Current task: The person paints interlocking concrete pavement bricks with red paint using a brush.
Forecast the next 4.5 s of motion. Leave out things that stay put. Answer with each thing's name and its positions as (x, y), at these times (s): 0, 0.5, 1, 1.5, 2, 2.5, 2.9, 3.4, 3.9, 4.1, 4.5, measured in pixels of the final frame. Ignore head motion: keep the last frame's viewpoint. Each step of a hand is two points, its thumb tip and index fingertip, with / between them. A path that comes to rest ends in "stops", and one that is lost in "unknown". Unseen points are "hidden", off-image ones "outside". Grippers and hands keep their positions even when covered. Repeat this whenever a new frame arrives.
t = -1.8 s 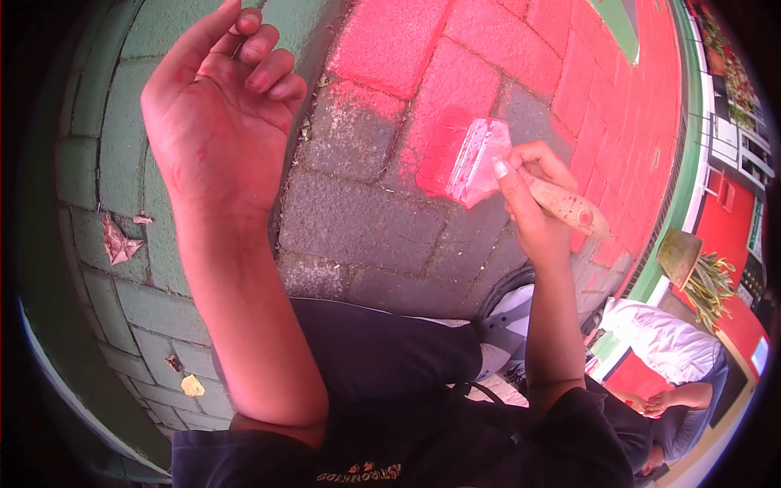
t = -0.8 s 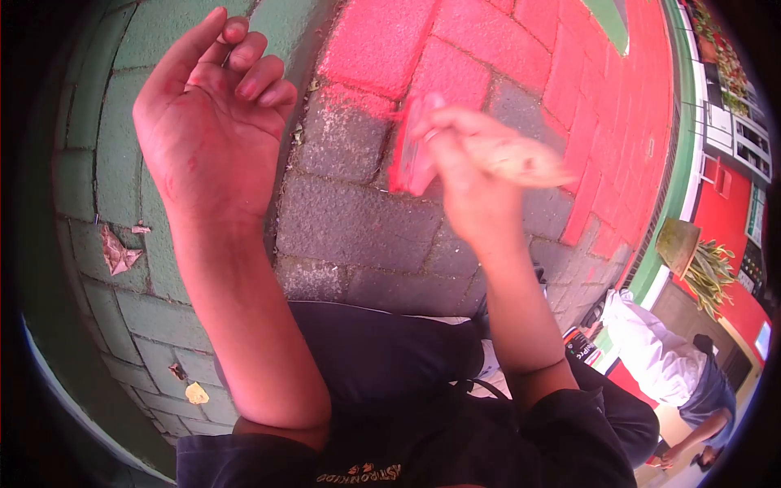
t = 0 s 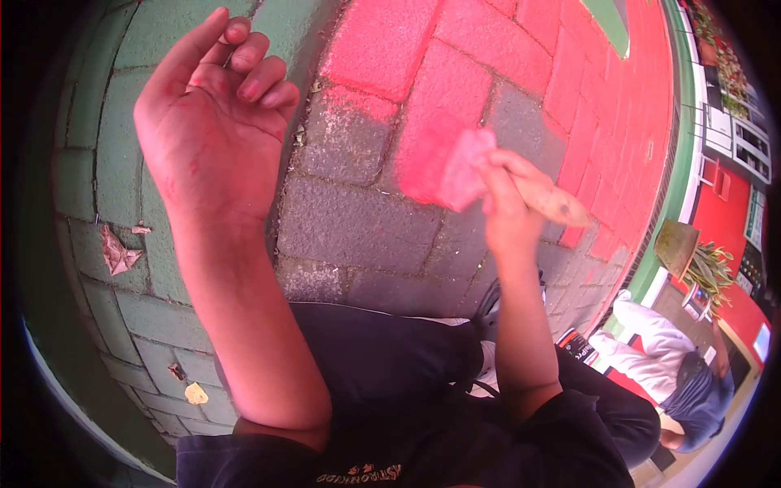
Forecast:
wide paintbrush with wooden handle: (486, 172) (464, 148) (450, 146) (455, 140) (460, 163) (447, 179) (557, 176) (563, 146) (537, 160) (572, 154) (545, 204)
left hand: (226, 19)/(238, 31) (216, 23)/(231, 33) (221, 26)/(236, 37) (221, 21)/(236, 32) (238, 26)/(257, 31) (244, 29)/(260, 39) (236, 30)/(248, 43) (246, 20)/(253, 40) stops
right hand: (491, 168)/(481, 162) (460, 138)/(449, 137) (433, 130)/(425, 132) (456, 125)/(444, 120) (472, 162)/(460, 151) (425, 158)/(415, 161) (569, 172)/(557, 163) (570, 140)/(563, 134) (541, 154)/(531, 146) (572, 157)/(561, 147) (554, 197)/(538, 188)

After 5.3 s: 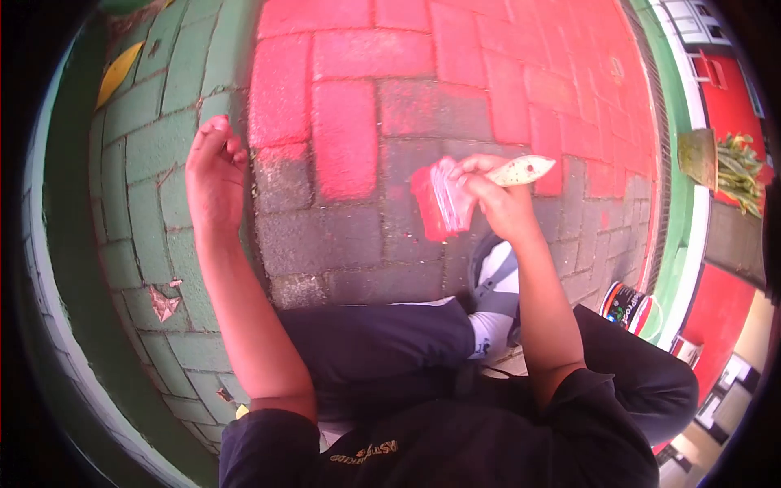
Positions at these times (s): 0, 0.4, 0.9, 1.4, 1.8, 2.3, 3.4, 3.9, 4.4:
wide paintbrush with wooden handle: (469, 188) (673, 228) (690, 323) (642, 317) (642, 323) (647, 333) (648, 341) (645, 332) (659, 253)
left hand: (217, 122)/(221, 119) (274, 168)/(273, 183) (357, 157)/(345, 176) (368, 210)/(362, 221) (375, 216)/(365, 225) (359, 212)/(351, 213) (364, 210)/(357, 217) (367, 199)/(357, 216) (254, 157)/(262, 179)
right hand: (467, 175)/(459, 173) (680, 216)/(675, 236) (700, 320)/(695, 324) (655, 312)/(647, 316) (653, 320)/(645, 324) (661, 337)/(653, 330) (654, 350)/(653, 345) (639, 338)/(649, 334) (653, 261)/(654, 267)

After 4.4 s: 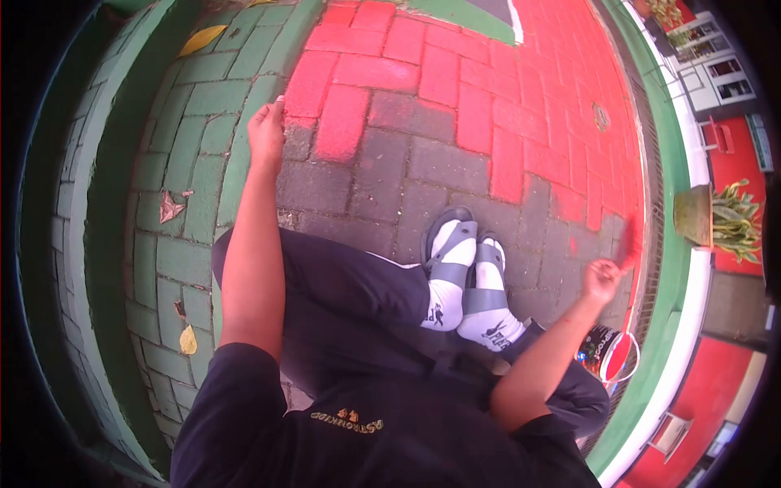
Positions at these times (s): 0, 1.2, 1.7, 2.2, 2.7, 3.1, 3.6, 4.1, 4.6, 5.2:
wide paintbrush with wooden handle: (622, 260) (451, 106) (404, 87) (416, 96) (456, 103) (385, 80) (438, 97) (375, 91) (366, 100) (360, 86)
left hand: (282, 98)/(282, 112) (281, 80)/(282, 95) (279, 81)/(281, 95) (279, 80)/(281, 91) (277, 80)/(280, 91) (277, 81)/(277, 91) (276, 80)/(277, 91) (274, 80)/(274, 91) (272, 80)/(273, 90) (267, 79)/(271, 91)
right hand: (617, 269)/(618, 275) (460, 96)/(462, 102) (405, 81)/(413, 85) (410, 87)/(421, 95) (453, 93)/(461, 101) (383, 74)/(393, 82) (428, 90)/(437, 100) (372, 80)/(381, 86) (365, 86)/(373, 94) (361, 78)/(367, 81)

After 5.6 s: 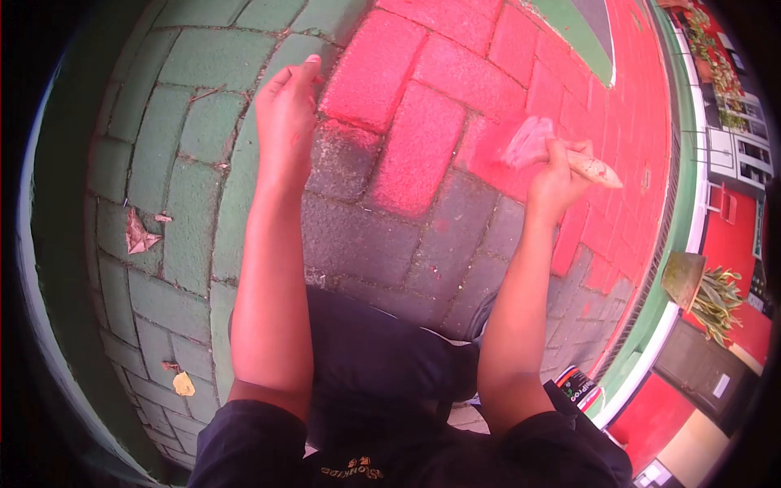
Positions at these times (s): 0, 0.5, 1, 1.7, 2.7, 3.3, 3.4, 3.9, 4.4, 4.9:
wide paintbrush with wooden handle: (543, 148) (523, 155) (542, 143) (563, 116) (517, 145) (567, 191) (551, 182) (575, 192) stops
right hand: (544, 138)/(553, 151) (536, 153)/(545, 164) (539, 131)/(542, 142) (555, 104)/(557, 117) (517, 134)/(522, 153) (569, 179)/(570, 195) (556, 171)/(559, 186) (572, 180)/(578, 189) (576, 176)/(581, 194) (574, 172)/(579, 189)

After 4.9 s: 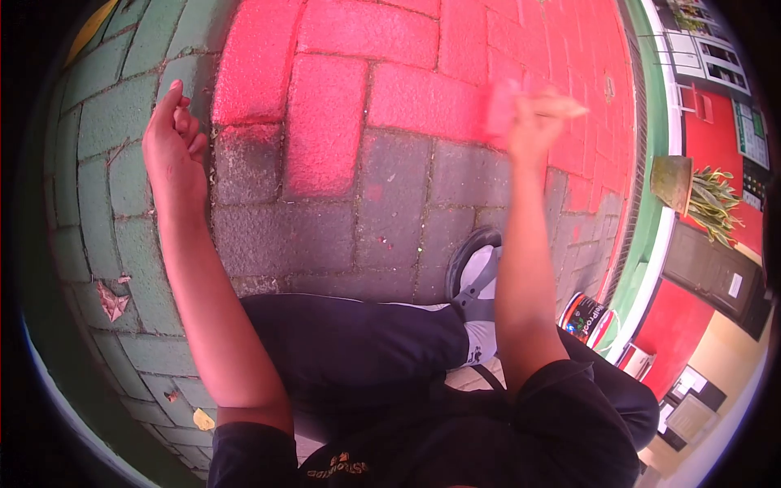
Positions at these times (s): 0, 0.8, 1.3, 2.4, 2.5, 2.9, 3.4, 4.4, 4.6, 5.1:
wide paintbrush with wooden handle: (520, 110) (435, 89) (517, 123) (435, 95) (468, 109) (419, 90) (489, 104) (507, 100) (412, 93) (457, 96)
right hand: (511, 92)/(522, 110) (439, 77)/(453, 101) (566, 101)/(558, 106) (487, 68)/(486, 99) (535, 81)/(531, 105) (478, 56)/(470, 79) (533, 74)/(525, 102) (520, 71)/(518, 81) (482, 52)/(482, 87) (457, 79)/(455, 86)

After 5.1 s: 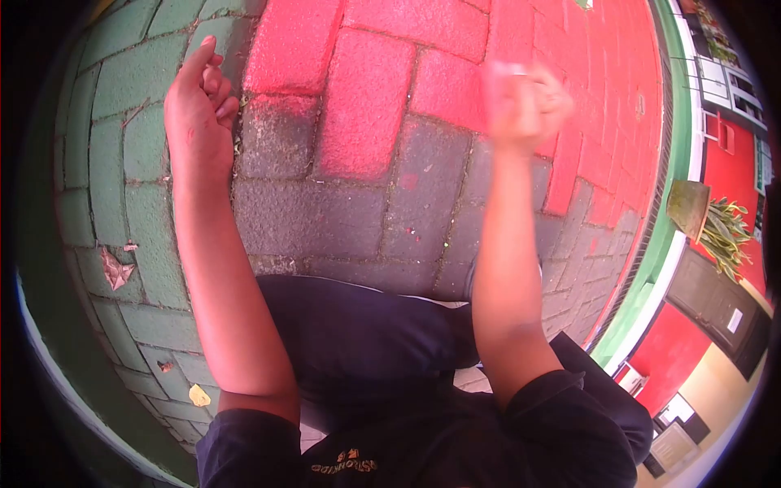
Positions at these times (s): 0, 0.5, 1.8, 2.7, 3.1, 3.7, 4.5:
wide paintbrush with wooden handle: (512, 95) (430, 55) (362, 34) (334, 44) (323, 146) (350, 93) (320, 135)
left hand: (209, 40)/(212, 58) (199, 45)/(207, 62) (180, 51)/(186, 71) (169, 59)/(177, 74) stops
right hand: (515, 78)/(512, 84) (473, 47)/(468, 71) outside/(418, 12) (341, 77)/(365, 93) (367, 101)/(389, 111) (401, 45)/(414, 64) (339, 175)/(353, 170)

